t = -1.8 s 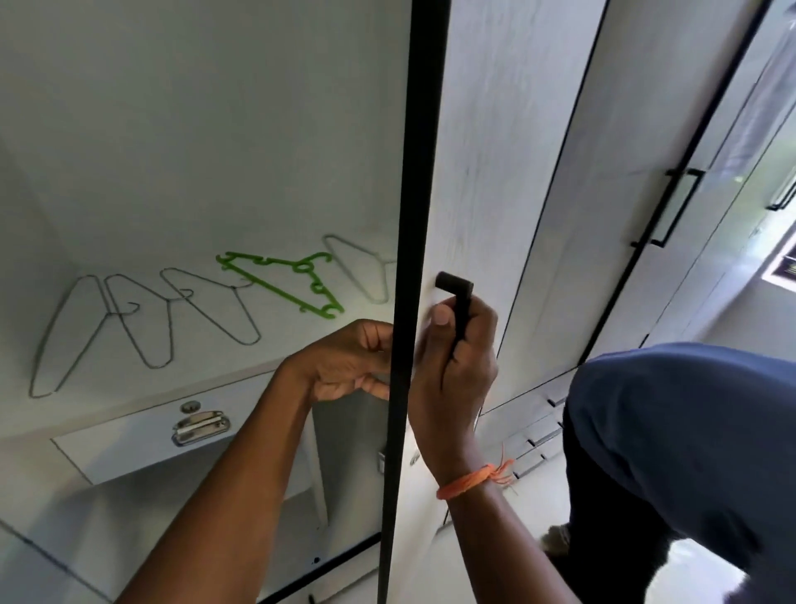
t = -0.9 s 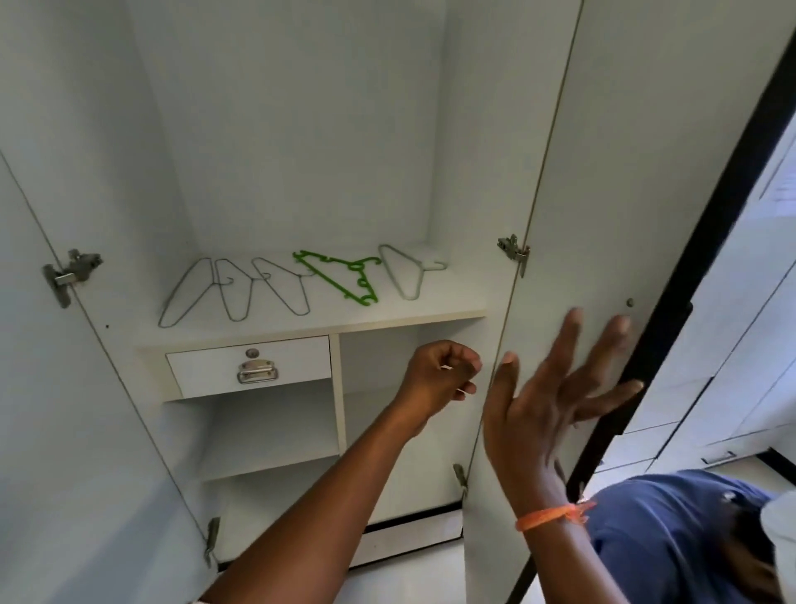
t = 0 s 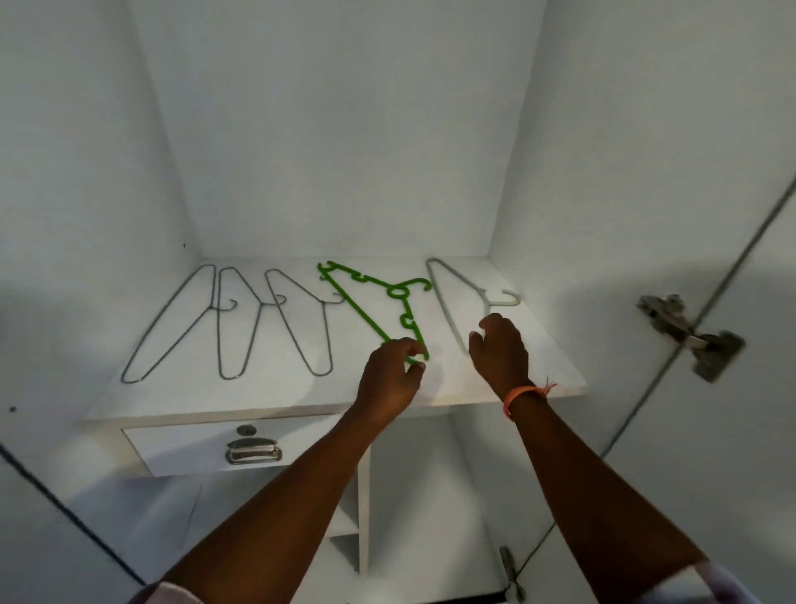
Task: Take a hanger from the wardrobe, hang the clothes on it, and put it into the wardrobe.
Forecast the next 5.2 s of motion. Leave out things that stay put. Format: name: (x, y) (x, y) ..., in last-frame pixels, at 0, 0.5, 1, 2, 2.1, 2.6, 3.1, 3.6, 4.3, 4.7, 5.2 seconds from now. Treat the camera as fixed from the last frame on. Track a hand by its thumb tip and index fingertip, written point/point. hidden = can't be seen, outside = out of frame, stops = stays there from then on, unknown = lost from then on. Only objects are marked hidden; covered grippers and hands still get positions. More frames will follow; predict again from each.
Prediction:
pale green plastic hanger: (463, 300) (461, 306) (414, 290) hidden hidden hidden hidden hidden hidden hidden hidden
left hand: (421, 364)/(424, 351) (409, 327)/(410, 321) (374, 317)/(363, 316) unknown
right hand: (475, 335)/(482, 327) (484, 303)/(491, 302) (445, 289)/(441, 294) unknown

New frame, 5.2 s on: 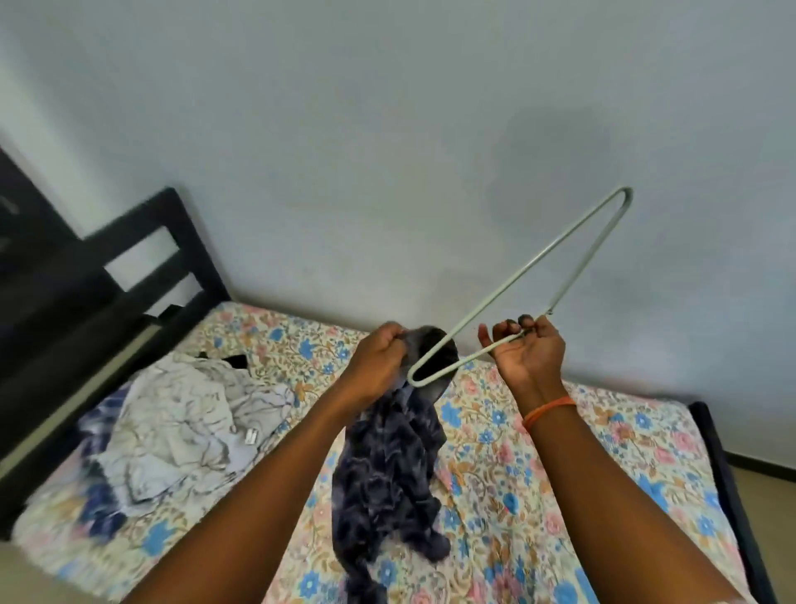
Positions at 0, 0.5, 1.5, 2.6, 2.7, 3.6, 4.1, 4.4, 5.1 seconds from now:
pale green plastic hanger: (529, 293) (556, 268) (428, 300) (448, 315) (448, 313) (453, 321) (442, 321) (439, 313) (431, 319)
dark mottled shirt: (388, 467) (420, 499) (413, 433) (426, 457) (430, 457) (439, 456) (433, 452) (406, 450) (414, 475)
left hand: (404, 345)/(411, 347) (456, 300)/(446, 319) (311, 254)/(332, 262) (344, 269)/(341, 311) (347, 280)/(351, 312) (328, 312)/(332, 319) (333, 298)/(344, 299) (354, 285)/(395, 273) (369, 249)/(398, 231)
right hand: (533, 318)/(528, 328) (550, 309)/(546, 318) (484, 335)/(495, 360) (510, 337)/(502, 318) (514, 334)/(507, 320) (522, 336)/(511, 327) (514, 345)/(508, 334) (503, 357)/(507, 345) (456, 294)/(441, 264)

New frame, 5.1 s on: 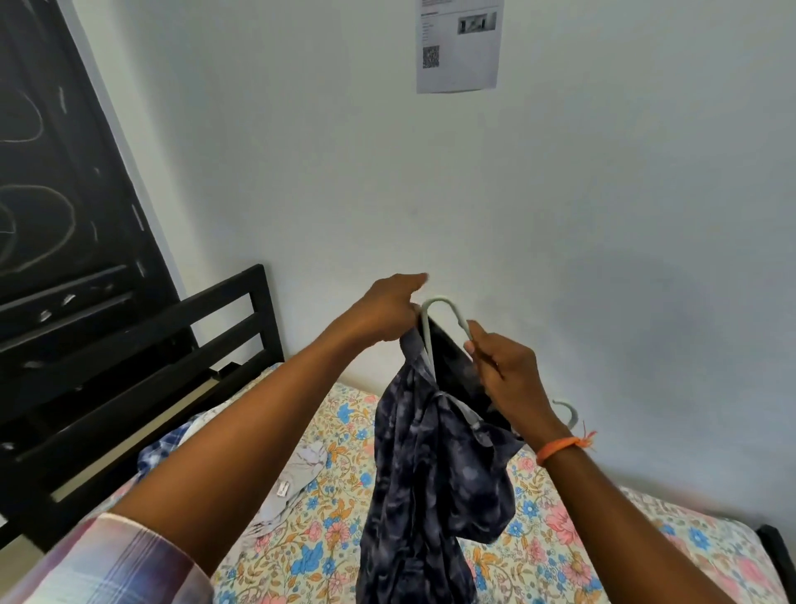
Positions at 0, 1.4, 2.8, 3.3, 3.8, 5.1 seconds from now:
pale green plastic hanger: (453, 361) (539, 412) (547, 349) (569, 332) (558, 333) (715, 385)
dark mottled shirt: (429, 473) (472, 483) (530, 472) (543, 462) (539, 463) (631, 514)
left hand: (412, 305)/(433, 295) (451, 350)/(447, 354) (489, 379)/(471, 384) (517, 385)/(506, 397) (556, 370)/(548, 387) (656, 321)/(621, 337)
right hand: (472, 344)/(463, 321) (459, 371)/(465, 358) (558, 259)/(549, 285) (581, 242)/(565, 259) (566, 250)/(553, 273) (738, 256)/(730, 297)

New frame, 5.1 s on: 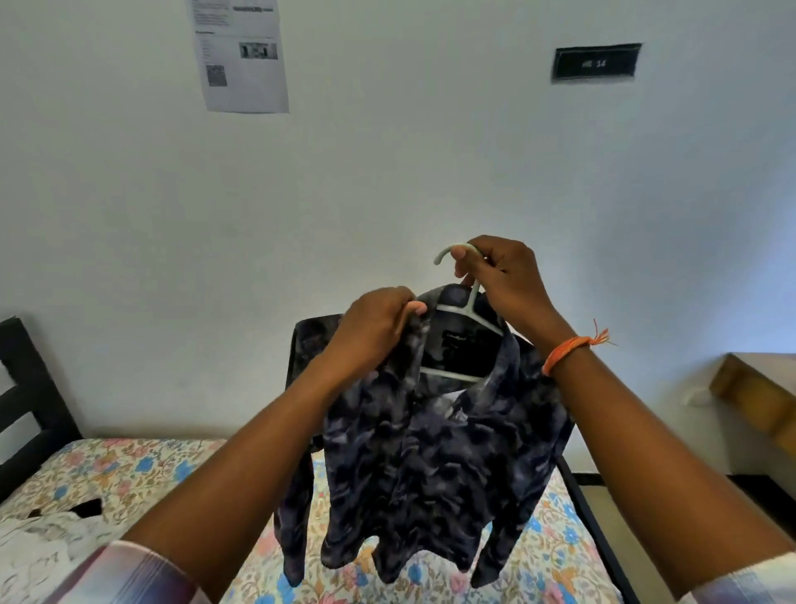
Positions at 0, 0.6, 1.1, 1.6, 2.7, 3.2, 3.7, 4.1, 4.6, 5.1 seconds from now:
pale green plastic hanger: (460, 336) (686, 510) hidden hidden hidden hidden hidden hidden hidden hidden
dark mottled shirt: (429, 448) outside hidden hidden hidden hidden hidden hidden hidden hidden
left hand: (422, 299)/(406, 316) (620, 411)/(598, 445) unknown
right hand: (453, 245)/(458, 273) outside unknown

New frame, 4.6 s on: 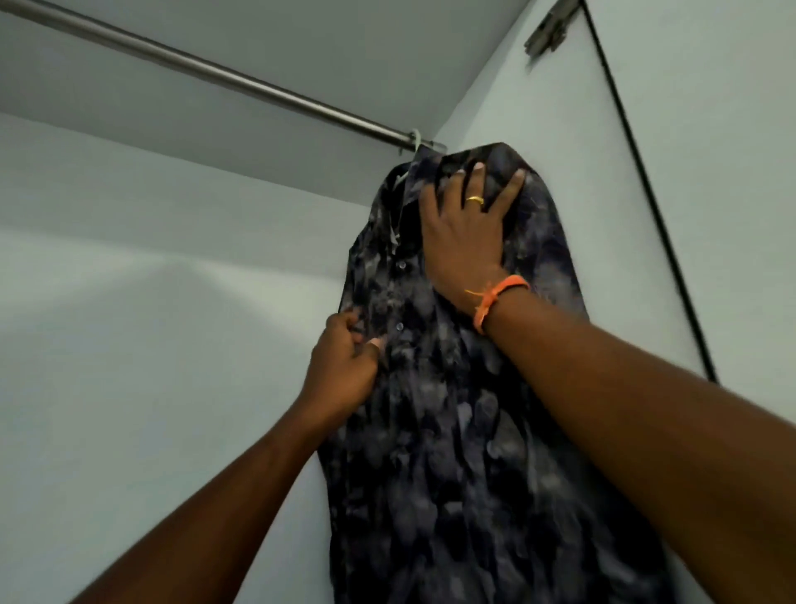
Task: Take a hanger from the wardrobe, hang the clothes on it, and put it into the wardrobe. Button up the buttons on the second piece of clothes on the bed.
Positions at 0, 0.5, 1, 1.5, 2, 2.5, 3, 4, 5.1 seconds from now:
dark mottled shirt: (466, 399) (568, 495) (568, 495) hidden hidden hidden hidden hidden hidden
left hand: (379, 334)/(361, 314) outside unknown
right hand: (437, 224)/(438, 185) outside/(367, 583) unknown

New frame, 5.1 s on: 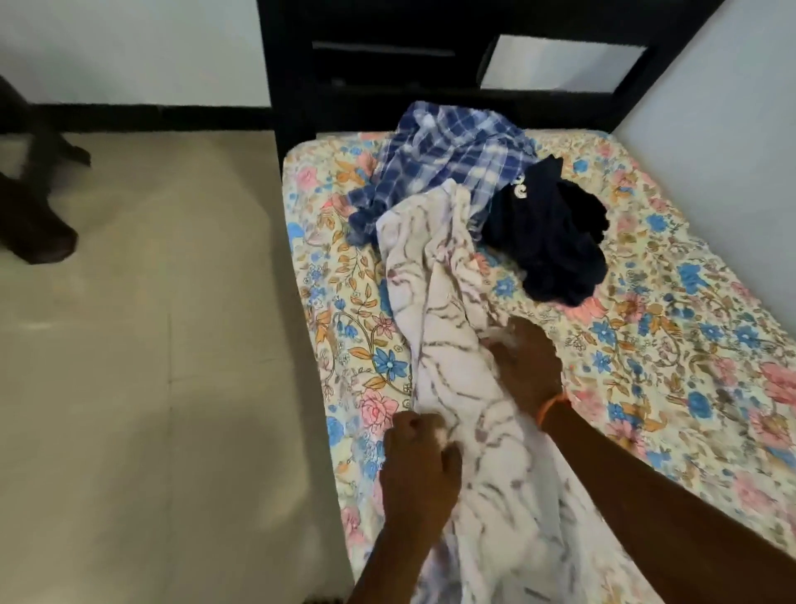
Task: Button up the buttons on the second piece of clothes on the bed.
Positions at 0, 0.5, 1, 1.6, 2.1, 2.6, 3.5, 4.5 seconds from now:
white shirt with brown pattern: (473, 411) (481, 468) (517, 504) (512, 497) (538, 464) (762, 365) (586, 362) (551, 486)
left hand: (458, 441)/(442, 420) (525, 519)/(514, 551) (511, 496)/(503, 468) (489, 427)/(494, 412) (582, 446)/(597, 445) unknown
right hand: (486, 333)/(504, 327) (528, 393)/(539, 383) (549, 436)/(541, 394) (604, 378)/(595, 359) outside unknown

